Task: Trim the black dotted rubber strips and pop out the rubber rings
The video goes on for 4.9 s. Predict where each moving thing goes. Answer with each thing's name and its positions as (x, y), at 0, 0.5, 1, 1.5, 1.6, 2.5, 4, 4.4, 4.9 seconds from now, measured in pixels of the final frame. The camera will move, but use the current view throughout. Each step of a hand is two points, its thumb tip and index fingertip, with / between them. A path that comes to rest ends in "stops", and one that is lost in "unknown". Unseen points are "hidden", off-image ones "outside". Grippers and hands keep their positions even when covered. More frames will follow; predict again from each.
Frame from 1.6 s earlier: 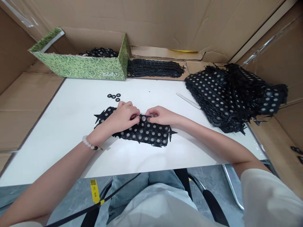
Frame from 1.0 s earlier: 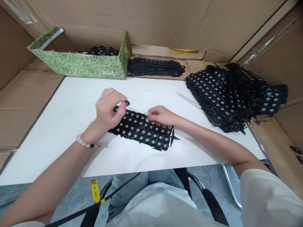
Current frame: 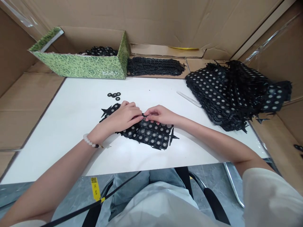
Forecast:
black dotted rubber strip: (141, 129) (139, 125) (148, 125) (149, 130) (149, 130) (149, 125) (149, 127) (150, 130) (152, 127)
small black rubber ring: (143, 117) (129, 105) (117, 95) (118, 97) (118, 97) (118, 97) hidden hidden hidden
small black rubber ring: hidden hidden hidden (144, 116) (145, 115) (113, 96) hidden (110, 98) (110, 98)
small black rubber ring: hidden hidden hidden hidden hidden hidden hidden (140, 115) (132, 105)
left hand: (144, 118)/(138, 122) (131, 102)/(128, 109) (119, 96)/(120, 97) (148, 122)/(136, 123) (147, 119)/(138, 124) (113, 97)/(110, 101) (124, 95)/(123, 98) (144, 118)/(134, 120) (128, 103)/(127, 109)
right hand: (146, 118)/(142, 118) (147, 115)/(148, 116) (151, 116)/(154, 118) (145, 120)/(147, 121) (145, 120)/(149, 121) (149, 116)/(147, 116) (144, 117)/(143, 117) (143, 118)/(141, 118) (148, 116)/(146, 118)

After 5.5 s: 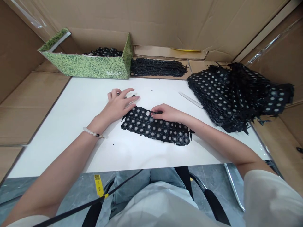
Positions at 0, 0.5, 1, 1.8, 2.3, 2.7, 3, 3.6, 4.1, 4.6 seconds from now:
black dotted rubber strip: (155, 127) (156, 127) (157, 129) (158, 131) (158, 132) (158, 134) (158, 135) (159, 136) (159, 133) (158, 133)
small black rubber ring: (134, 96) (127, 93) stops
small black rubber ring: (127, 100) (121, 97) stops
left hand: (133, 103)/(137, 97) (128, 98)/(128, 93) (148, 116)/(137, 119) (146, 119)/(141, 118) (146, 119)/(140, 118) (149, 123)/(138, 123) (149, 123)/(141, 126) (148, 120)/(142, 126) (145, 111)/(142, 117) (148, 114)/(143, 120)
right hand: (151, 116)/(151, 119) (151, 115)/(146, 115) (150, 118)/(143, 117) (152, 117)/(144, 119) (146, 116)/(148, 120) (145, 119)/(148, 122) (145, 121)/(150, 123) (146, 121)/(152, 122) (145, 117)/(150, 120) (148, 119)/(150, 119)

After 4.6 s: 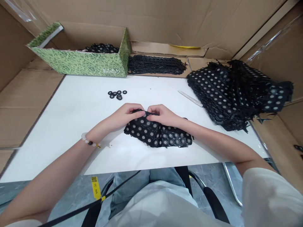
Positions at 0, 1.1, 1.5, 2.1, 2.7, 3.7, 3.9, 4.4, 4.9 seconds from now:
small black rubber ring: hidden hidden (140, 105) (142, 111) (114, 95) hidden hidden hidden hidden
small black rubber ring: hidden hidden hidden hidden hidden hidden hidden (142, 114) (138, 103)
left hand: (147, 113)/(142, 119) (148, 117)/(137, 121) (139, 104)/(134, 115) (142, 113)/(138, 119) (119, 91)/(118, 91) (145, 113)/(135, 117) (145, 114)/(134, 118) (145, 117)/(133, 120) (138, 103)/(130, 115)
right hand: (147, 119)/(149, 119) (143, 118)/(150, 118) (146, 113)/(151, 114) (145, 113)/(148, 115) (144, 113)/(145, 115) (146, 114)/(144, 110) (147, 116)/(145, 113) (147, 119)/(143, 116) (148, 114)/(149, 113)

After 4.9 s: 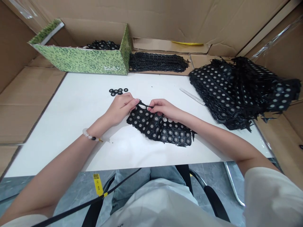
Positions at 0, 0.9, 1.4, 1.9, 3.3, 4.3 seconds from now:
small black rubber ring: (139, 101) hidden hidden (112, 83) hidden hidden
left hand: (139, 101)/(131, 113) (137, 100)/(137, 101) (143, 105)/(138, 113) (112, 81)/(114, 86) (146, 115)/(132, 120) (148, 116)/(135, 120)
right hand: (149, 112)/(150, 111) (151, 112)/(145, 107) (152, 113)/(147, 111) (154, 113)/(148, 111) (148, 116)/(146, 115) (145, 113)/(151, 117)

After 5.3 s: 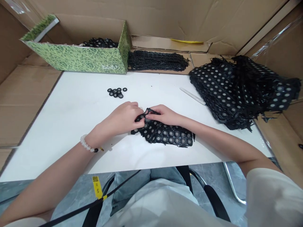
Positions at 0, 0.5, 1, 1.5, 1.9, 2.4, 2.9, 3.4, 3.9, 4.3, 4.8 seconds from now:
left hand: (143, 119)/(136, 122) (143, 122)/(138, 126) (144, 120)/(140, 124) (145, 120)/(140, 123) (145, 115)/(138, 121) (146, 110)/(143, 114) (146, 116)/(144, 116) (148, 116)/(143, 117) (150, 112)/(145, 116) (149, 116)/(148, 115) (150, 115)/(147, 115)
right hand: (144, 117)/(149, 120) (144, 120)/(151, 122) (145, 118)/(153, 119) (146, 117)/(154, 118) (146, 116)/(153, 117) (147, 116)/(151, 115) (147, 118)/(152, 115) (148, 117)/(152, 114) (150, 113)/(154, 110) (150, 110)/(152, 111) (148, 111)/(155, 112)

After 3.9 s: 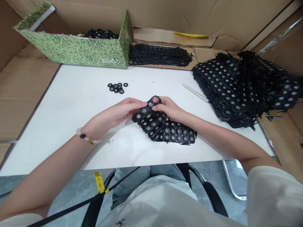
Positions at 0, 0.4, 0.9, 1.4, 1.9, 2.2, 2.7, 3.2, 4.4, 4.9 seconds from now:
small black rubber ring: hidden hidden hidden hidden hidden hidden (145, 111) (144, 107) (113, 86) hidden
left hand: (151, 108)/(146, 112) (150, 112)/(149, 111) (151, 111)/(148, 111) (149, 108)/(150, 103) (146, 106)/(148, 107) (145, 108)/(148, 109) (146, 112)/(150, 110) (146, 108)/(149, 109) (119, 82)/(118, 82) (150, 114)/(144, 111)
right hand: (151, 109)/(155, 106) (151, 106)/(153, 107) (149, 107)/(157, 108) (148, 106)/(155, 108) (146, 113)/(148, 110) (146, 115)/(148, 112) (147, 118)/(150, 114) (145, 117)/(149, 113) (150, 109)/(152, 107) (147, 109)/(149, 110)

